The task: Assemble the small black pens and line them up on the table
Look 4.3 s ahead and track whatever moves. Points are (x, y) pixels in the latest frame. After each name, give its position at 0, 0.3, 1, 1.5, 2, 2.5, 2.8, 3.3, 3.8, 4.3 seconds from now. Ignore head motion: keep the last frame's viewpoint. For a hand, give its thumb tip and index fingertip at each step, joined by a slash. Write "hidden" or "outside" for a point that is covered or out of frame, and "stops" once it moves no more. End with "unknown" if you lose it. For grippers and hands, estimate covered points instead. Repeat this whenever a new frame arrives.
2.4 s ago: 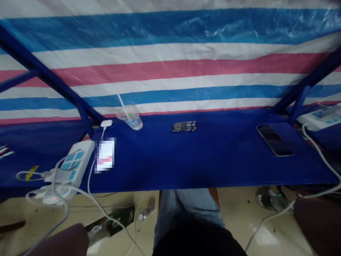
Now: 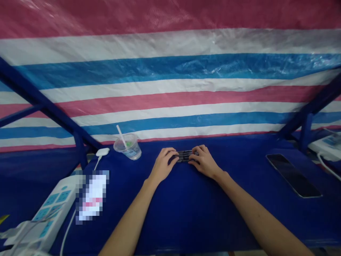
left hand: (178, 158)/(180, 156) (182, 165)/(182, 162) (181, 162)/(181, 162) (181, 161)/(180, 156) (180, 161)/(179, 158) (182, 163)/(181, 158) (181, 161)/(181, 158) (182, 163)/(181, 159) (182, 162)/(181, 161) (180, 161)/(181, 163)

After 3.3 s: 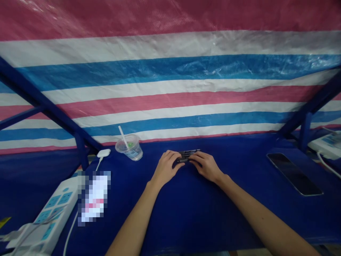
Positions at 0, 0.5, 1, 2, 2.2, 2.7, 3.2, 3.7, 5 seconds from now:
left hand: (184, 162)/(183, 158) (184, 162)/(182, 160) (182, 160)/(183, 162) (182, 160)/(182, 161) (180, 160)/(180, 158) (176, 156)/(176, 154) (176, 156)/(176, 155) (181, 160)/(181, 157) (182, 160)/(181, 160)
right hand: (191, 161)/(188, 159) (191, 161)/(188, 159) (191, 162)/(188, 160) (192, 160)/(188, 158) (194, 158)/(188, 156) (200, 152)/(194, 152) (199, 153)/(194, 152) (194, 158)/(189, 155) (191, 160)/(190, 161)

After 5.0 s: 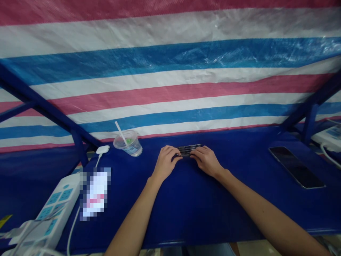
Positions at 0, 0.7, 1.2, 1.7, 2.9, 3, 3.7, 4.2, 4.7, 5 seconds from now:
left hand: (182, 156)/(181, 156) (182, 155)/(181, 156) (182, 155)/(181, 157) (176, 150)/(177, 153) (176, 146)/(178, 146) (177, 147)/(178, 146) (185, 158)/(184, 147) (186, 160)/(186, 146) (184, 160)/(188, 151) (184, 160)/(187, 153)
right hand: (191, 155)/(190, 156) (191, 155)/(191, 156) (190, 155)/(189, 157) (204, 140)/(193, 149) (197, 144)/(193, 143) (196, 144)/(193, 143) (189, 156)/(187, 148) (190, 156)/(189, 152) (190, 157)/(188, 153) (190, 158)/(189, 155)

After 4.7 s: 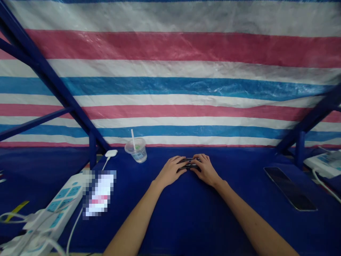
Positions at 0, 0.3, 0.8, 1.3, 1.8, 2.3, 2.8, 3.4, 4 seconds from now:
left hand: (187, 171)/(191, 163) (186, 171)/(189, 164) (186, 167)/(186, 165) (187, 166)/(186, 168) (185, 164)/(184, 167) (186, 165)/(185, 165) (186, 164)/(185, 166) (187, 167)/(187, 164) (184, 163)/(182, 169)

